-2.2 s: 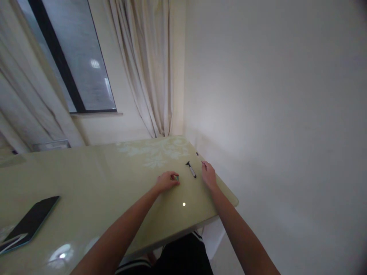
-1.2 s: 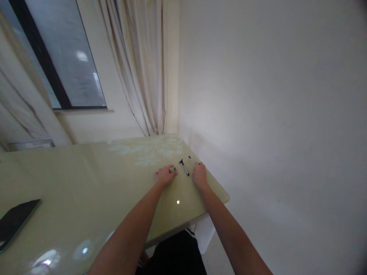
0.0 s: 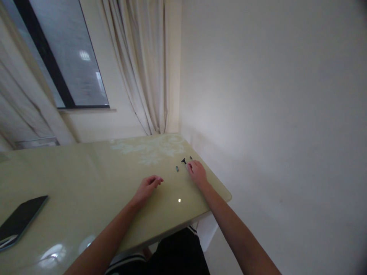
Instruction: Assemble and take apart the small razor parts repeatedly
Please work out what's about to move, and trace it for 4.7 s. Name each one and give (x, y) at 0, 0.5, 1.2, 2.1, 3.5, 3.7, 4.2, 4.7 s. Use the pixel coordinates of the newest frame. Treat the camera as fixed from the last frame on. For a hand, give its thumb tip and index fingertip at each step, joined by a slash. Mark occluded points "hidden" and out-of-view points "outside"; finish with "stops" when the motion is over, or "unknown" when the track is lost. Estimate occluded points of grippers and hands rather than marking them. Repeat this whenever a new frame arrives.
black and silver razor handle: (186, 164) (186, 164) (185, 164) (186, 164) (143, 178) (143, 178) (141, 177) (136, 178)
white toothbrush with dark bristles: (192, 160) (192, 160) (192, 160) (192, 160) (192, 163) (193, 162) (158, 164) (152, 173)
green razor cartridge: (177, 169) (177, 169) (177, 168) (117, 178) (126, 182) stops
green razor cartridge: (183, 160) (183, 160) (182, 160) (183, 159) (141, 169) (141, 169) (138, 169) (134, 170)
left hand: (162, 177)/(163, 182) (155, 173)/(159, 178) (179, 172)/(176, 165) (120, 180)/(119, 178) (130, 182)/(129, 177) (137, 182)/(139, 176) (141, 186)/(144, 182) (137, 188)/(140, 184)
right hand: (188, 165)/(187, 166) (164, 174)/(166, 178) (187, 161)/(186, 166) (188, 166)/(186, 164) (195, 162)/(195, 160) (196, 164)/(196, 162) (165, 169)/(161, 166) (155, 177)/(152, 174)

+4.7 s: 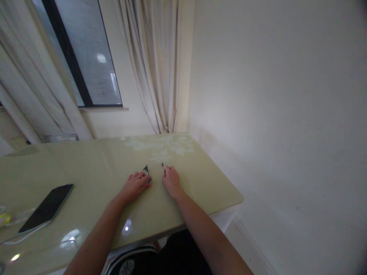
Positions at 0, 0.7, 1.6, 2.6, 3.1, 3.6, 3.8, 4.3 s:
black and silver razor handle: (148, 175) (150, 175) (149, 176) (161, 171) (176, 173) (178, 181) stops
green razor cartridge: (146, 167) (148, 166) (148, 167) (164, 159) (170, 169) (170, 176) stops
left hand: (148, 184)/(151, 181) (150, 184)/(152, 181) (142, 175)/(140, 177) (158, 179)/(154, 182) (168, 176)/(168, 166) (172, 179)/(173, 171) stops
right hand: (166, 175)/(162, 171) (156, 181)/(156, 178) (164, 171)/(162, 171) (161, 165)/(158, 170) (174, 173)/(171, 178) (175, 175)/(173, 184) stops

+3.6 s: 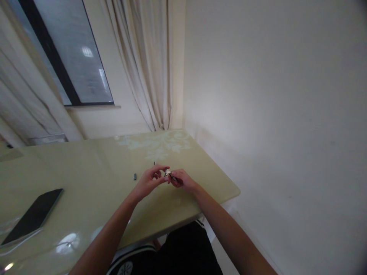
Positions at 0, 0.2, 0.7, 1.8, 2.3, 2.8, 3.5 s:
black and silver razor handle: (175, 179) (175, 178) (175, 179) (190, 163) (188, 163) (169, 162) (162, 171)
green razor cartridge: (135, 176) (135, 176) (135, 176) (135, 176) (135, 175) (134, 174) (151, 171)
green razor cartridge: (166, 173) (166, 173) (166, 175) (180, 164) stops
left hand: (168, 177)/(169, 169) (168, 178)/(169, 169) (168, 179)/(168, 170) (181, 170)/(179, 163) (153, 167)/(152, 165) (138, 175)/(137, 172) (154, 175)/(153, 167)
right hand: (171, 172)/(169, 182) (171, 172)/(171, 182) (171, 173)/(172, 183) (191, 157)/(187, 160) (189, 158)/(185, 162) (163, 161)/(163, 164) (153, 172)/(151, 175)

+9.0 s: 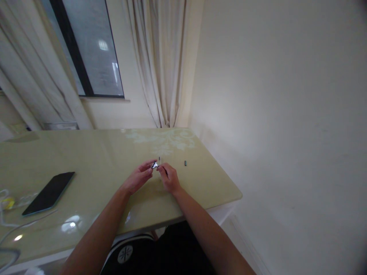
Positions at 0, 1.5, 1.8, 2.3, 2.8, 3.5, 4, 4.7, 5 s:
black and silver razor handle: (162, 168) (163, 168) (162, 168) (188, 156) (195, 161) (195, 160) (194, 164) stops
white toothbrush with dark bristles: (159, 162) (159, 162) (159, 162) (159, 162) (164, 168) (163, 167) (204, 156) (205, 154) (192, 153)
green razor cartridge: (153, 166) (153, 165) (154, 164) (182, 151) (192, 157) stops
green razor cartridge: (185, 163) (185, 163) (185, 163) (185, 163) (185, 163) (185, 163) (185, 163) (180, 162) (164, 162)
left hand: (153, 169)/(156, 161) (154, 168)/(156, 161) (154, 169)/(155, 162) (159, 168)/(156, 176) (164, 177)/(156, 182) (161, 174)/(158, 181) (192, 167)/(189, 174) (180, 164)/(180, 161) (166, 163)/(164, 160)
right hand: (159, 167)/(156, 171) (159, 166)/(155, 169) (158, 167)/(156, 168) (186, 157)/(185, 157) (193, 162)/(194, 162) (194, 158)/(194, 158) (196, 157)/(191, 165) (200, 155)/(193, 163) (188, 162)/(188, 167)

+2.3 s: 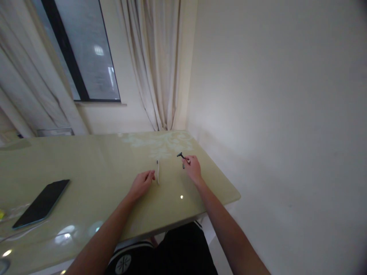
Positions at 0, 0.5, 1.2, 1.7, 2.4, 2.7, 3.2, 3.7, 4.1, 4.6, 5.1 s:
black and silver razor handle: (186, 159) (193, 164) (193, 163) (192, 167) (192, 167) (192, 167) (192, 167) (189, 160) (191, 162) (185, 152) (185, 153)
white toothbrush with dark bristles: (158, 172) (161, 173) (161, 172) (201, 159) (202, 157) (189, 157) (161, 148) (180, 148) (186, 151) (181, 143) (162, 138)
green razor cartridge: (179, 154) (191, 160) (189, 160) (189, 160) (189, 160) (189, 160) (189, 160) (189, 159) (188, 159) (182, 150) (181, 146)
green razor cartridge: (183, 166) (183, 166) (183, 166) (183, 166) (178, 165) (162, 166) (158, 167) (159, 169) (158, 168) stops
left hand: (157, 172)/(154, 181) (162, 182)/(155, 187) (159, 178)/(156, 185) (190, 170)/(188, 177) (178, 168)/(178, 164) (164, 167)/(162, 164) (160, 170)/(157, 165) (162, 170)/(159, 166) (160, 169)/(157, 166) stops
right hand: (184, 160)/(183, 160) (191, 165)/(192, 165) (192, 161)/(192, 161) (194, 160)/(189, 168) (198, 158)/(191, 166) (186, 165)/(186, 170) (159, 166)/(161, 172) (184, 161)/(187, 166) (193, 165)/(194, 165) (186, 155)/(188, 156) (159, 166)/(159, 172)

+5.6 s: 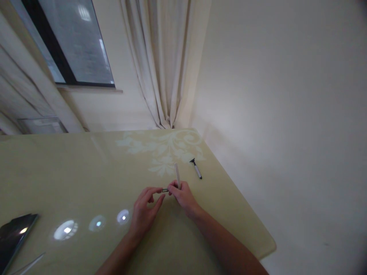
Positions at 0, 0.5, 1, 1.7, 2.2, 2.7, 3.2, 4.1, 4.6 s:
white toothbrush with dark bristles: (178, 177) (173, 180) (168, 178) (163, 184) (163, 187) (162, 188) (162, 187) stops
green razor cartridge: (165, 190) (167, 195) (162, 192) (153, 186) (153, 186) (151, 184) (152, 185) stops
left hand: (163, 195)/(162, 189) (167, 199)/(167, 187) (162, 196)/(161, 185) (155, 188)/(152, 179) stops

